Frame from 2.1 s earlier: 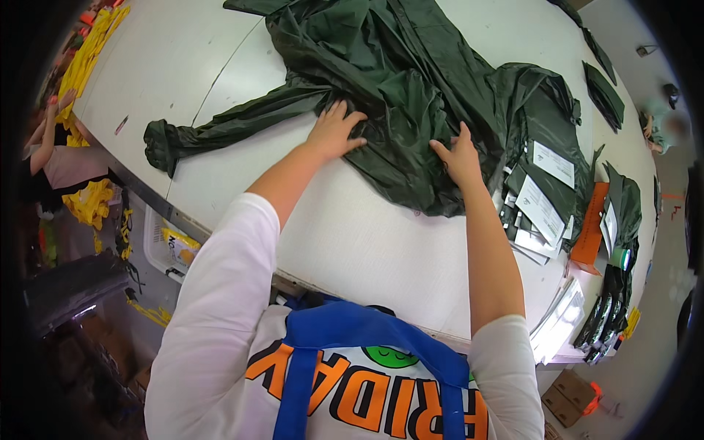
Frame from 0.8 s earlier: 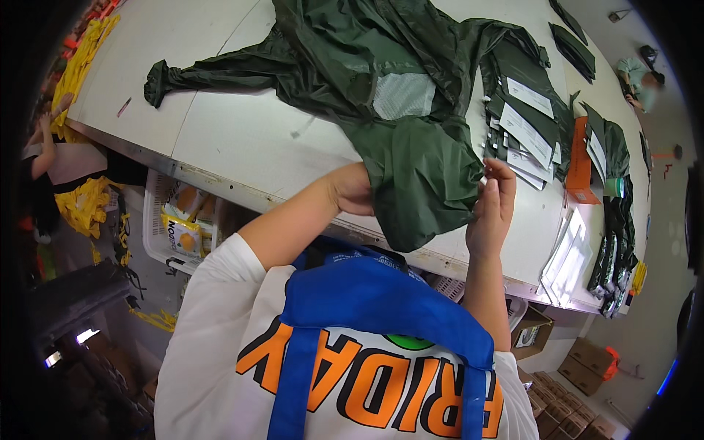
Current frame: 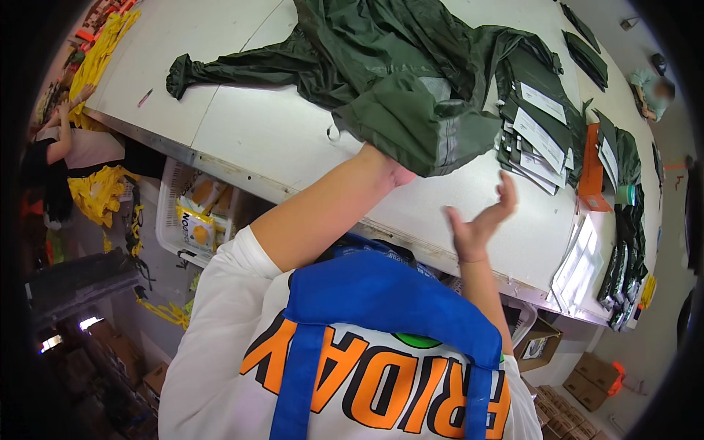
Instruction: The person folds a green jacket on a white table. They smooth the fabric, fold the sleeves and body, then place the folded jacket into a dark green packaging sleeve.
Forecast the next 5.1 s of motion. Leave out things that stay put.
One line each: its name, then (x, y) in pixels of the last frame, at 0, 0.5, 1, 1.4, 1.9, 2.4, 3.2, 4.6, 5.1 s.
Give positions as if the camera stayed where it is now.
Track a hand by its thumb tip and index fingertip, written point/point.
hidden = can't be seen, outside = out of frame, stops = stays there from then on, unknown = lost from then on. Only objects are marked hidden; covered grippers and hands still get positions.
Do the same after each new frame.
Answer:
dark green rain jacket: (391, 60) (391, 61) (392, 82) (391, 100) (392, 103) (396, 100) (396, 100) (391, 101) (389, 104)
left hand: (424, 97)/(444, 99) (419, 151)/(432, 147) (336, 196)/(332, 173) (348, 201)/(338, 202) (322, 207)/(321, 195) (395, 235)/(410, 200) (391, 200)/(398, 173) (393, 239)/(408, 209) (393, 217)/(389, 211)
right hand: (443, 203)/(505, 178) (469, 178)/(472, 154) (489, 235)/(488, 226) (466, 217)/(475, 201) (422, 277)/(419, 271) (385, 251)/(394, 221) (403, 237)/(403, 207) (483, 173)/(489, 176) (416, 227)/(418, 211)

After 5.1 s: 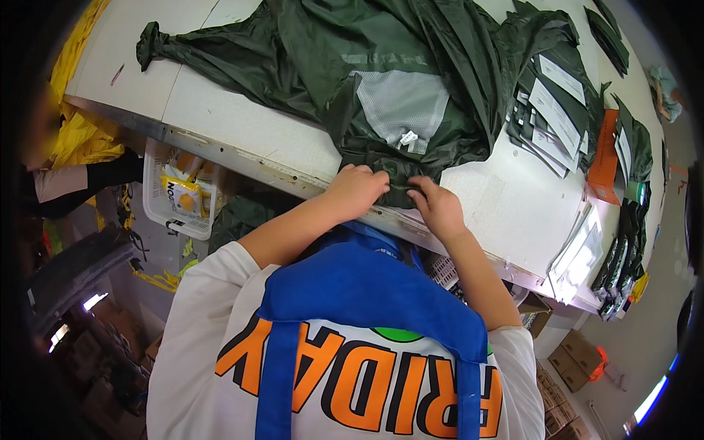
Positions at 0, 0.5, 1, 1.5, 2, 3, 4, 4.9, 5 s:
left hand: (384, 191)/(380, 185) (386, 192)/(394, 177) (391, 174)/(399, 162) (386, 165)/(389, 145) (370, 146)/(380, 131) (408, 169)/(414, 160) (419, 169)/(431, 163) (434, 179)/(431, 177) (434, 179)/(432, 175)
right hand: (409, 204)/(413, 186) (428, 172)/(430, 153) (418, 170)/(423, 151) (417, 157)/(421, 152) (420, 163)/(428, 150) (423, 162)/(429, 163) (455, 163)/(454, 161) (446, 184)/(449, 176) (446, 184)/(449, 176)

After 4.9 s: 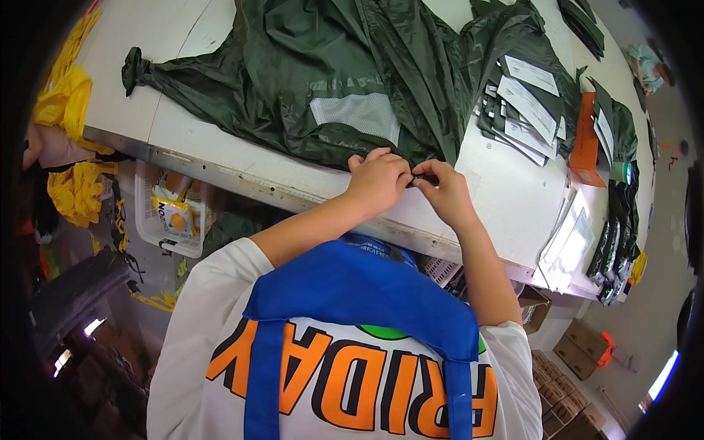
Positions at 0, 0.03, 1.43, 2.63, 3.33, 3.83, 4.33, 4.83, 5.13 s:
dark green rain jacket: (347, 71) (348, 71) (368, 65) (369, 68) (371, 65) (357, 61) (352, 59) (352, 56) (345, 82)
pink-handled thread snips: hidden hidden hidden (445, 161) (448, 160) (467, 153) (426, 162) (426, 162) hidden
left hand: (404, 178)/(402, 177) (404, 178)/(402, 176) (389, 182)/(392, 160) (416, 117)/(426, 102) (416, 115)/(425, 102) (421, 113)/(426, 103) (435, 124)/(433, 115) (435, 131)/(431, 120) (468, 156)/(466, 130)
right hand: (417, 183)/(419, 174) (417, 183)/(419, 174) (556, 164)/(562, 160) (429, 149)/(433, 146) (437, 169)/(454, 153) (443, 162)/(465, 138) (411, 178)/(423, 146) (418, 176)/(434, 147) (473, 143)/(469, 138)

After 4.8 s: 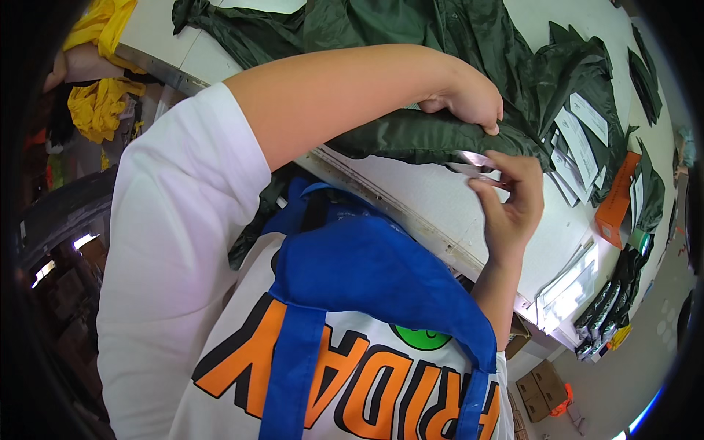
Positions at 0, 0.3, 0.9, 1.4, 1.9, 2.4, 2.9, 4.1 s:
dark green rain jacket: (429, 33) (413, 56) (441, 65) (378, 11) (347, 1) (373, 10) (411, 42) (417, 42)
pink-handled thread snips: (480, 168) hidden hidden hidden (373, 95) (521, 175) (433, 170) (440, 159)
left hand: (495, 139)/(490, 125) (519, 176)/(522, 148) (215, 64)/(199, 58) (284, 107)/(286, 101) (232, 71)/(273, 46) (339, 116)/(352, 96) (374, 123)/(370, 137) (377, 110)/(412, 127)
right hand: (467, 180)/(493, 156) (525, 164)/(521, 157) (565, 205)/(565, 197) (358, 36)/(342, 43) (381, 54)/(369, 50) (435, 124)/(437, 87) (402, 147)/(406, 125) (417, 165)/(448, 155)

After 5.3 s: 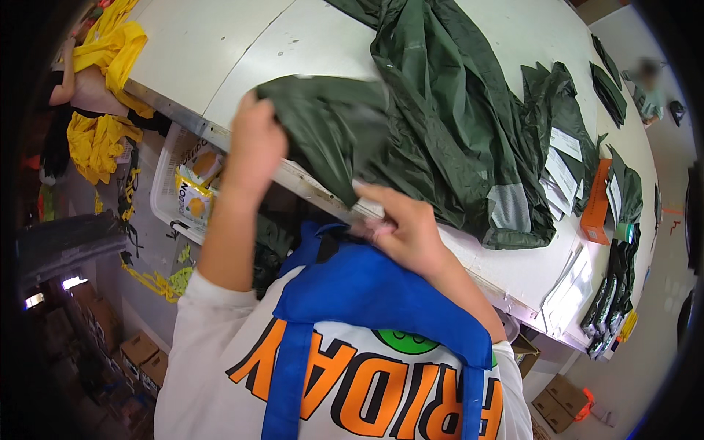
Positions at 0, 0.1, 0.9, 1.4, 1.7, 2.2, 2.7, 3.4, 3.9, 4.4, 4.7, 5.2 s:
dark green rain jacket: (445, 121) (445, 119) (431, 137) (413, 143) (410, 139) (407, 120) (405, 112) (401, 107) (408, 131) (396, 124) (396, 111) (392, 115)
pink-handled thread snips: (374, 225) (380, 213) (412, 142) (424, 115) (421, 117) (483, 126) (460, 112) (428, 111) (475, 120) (509, 129) (479, 164) (437, 85)
left hand: (272, 125)/(279, 109) (212, 137)/(215, 116) (314, 185)/(332, 171) (359, 102)/(353, 87) (362, 113)/(358, 107) (355, 131)/(359, 123) (356, 138)/(358, 132) (350, 137)/(353, 131) (331, 142)/(336, 132) (298, 152)/(303, 145) (358, 108)/(357, 103) (379, 90)/(393, 87)
right hand: (385, 206)/(381, 187) (427, 183)/(428, 168) (526, 196)/(524, 197) (431, 120)/(428, 105) (424, 119)/(429, 105) (464, 128)/(463, 119) (453, 116)/(457, 104) (422, 87)/(425, 83) (473, 134)/(487, 117) (502, 124)/(504, 122) (476, 161)/(472, 152) (442, 90)/(429, 71)

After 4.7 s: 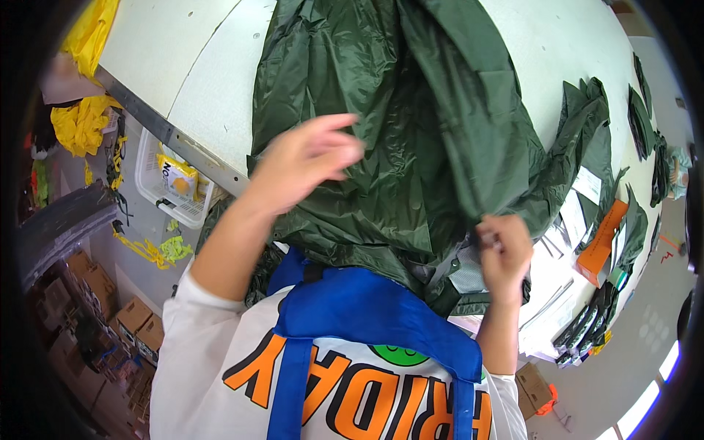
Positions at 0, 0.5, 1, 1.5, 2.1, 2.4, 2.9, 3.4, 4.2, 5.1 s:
dark green rain jacket: (401, 143) (395, 150) (395, 147) (403, 146) (407, 126) (391, 152) (388, 181) (378, 237) (374, 316) (398, 274)
pink-handled thread snips: (488, 241) (464, 111) (505, 211) (470, 234) (565, 133) (430, 277) (475, 293) (522, 308) (467, 372) (503, 373)
left hand: (347, 147)/(350, 127) (381, 116)/(402, 108) (385, 111)/(407, 104) (349, 128)/(359, 114) (394, 105)/(364, 39) (427, 158)/(449, 117) (390, 261)/(418, 268) (430, 319)/(441, 312) (434, 359)/(459, 336) (413, 369)/(420, 365)
right hand: (486, 233)/(485, 224) (469, 119)/(458, 90) (497, 185)/(500, 176) (470, 205)/(472, 187) (539, 128)/(535, 108) (435, 260)/(422, 251) (529, 266)/(505, 265) (486, 306)/(501, 285) (445, 370)/(483, 370) (484, 354)/(488, 353)

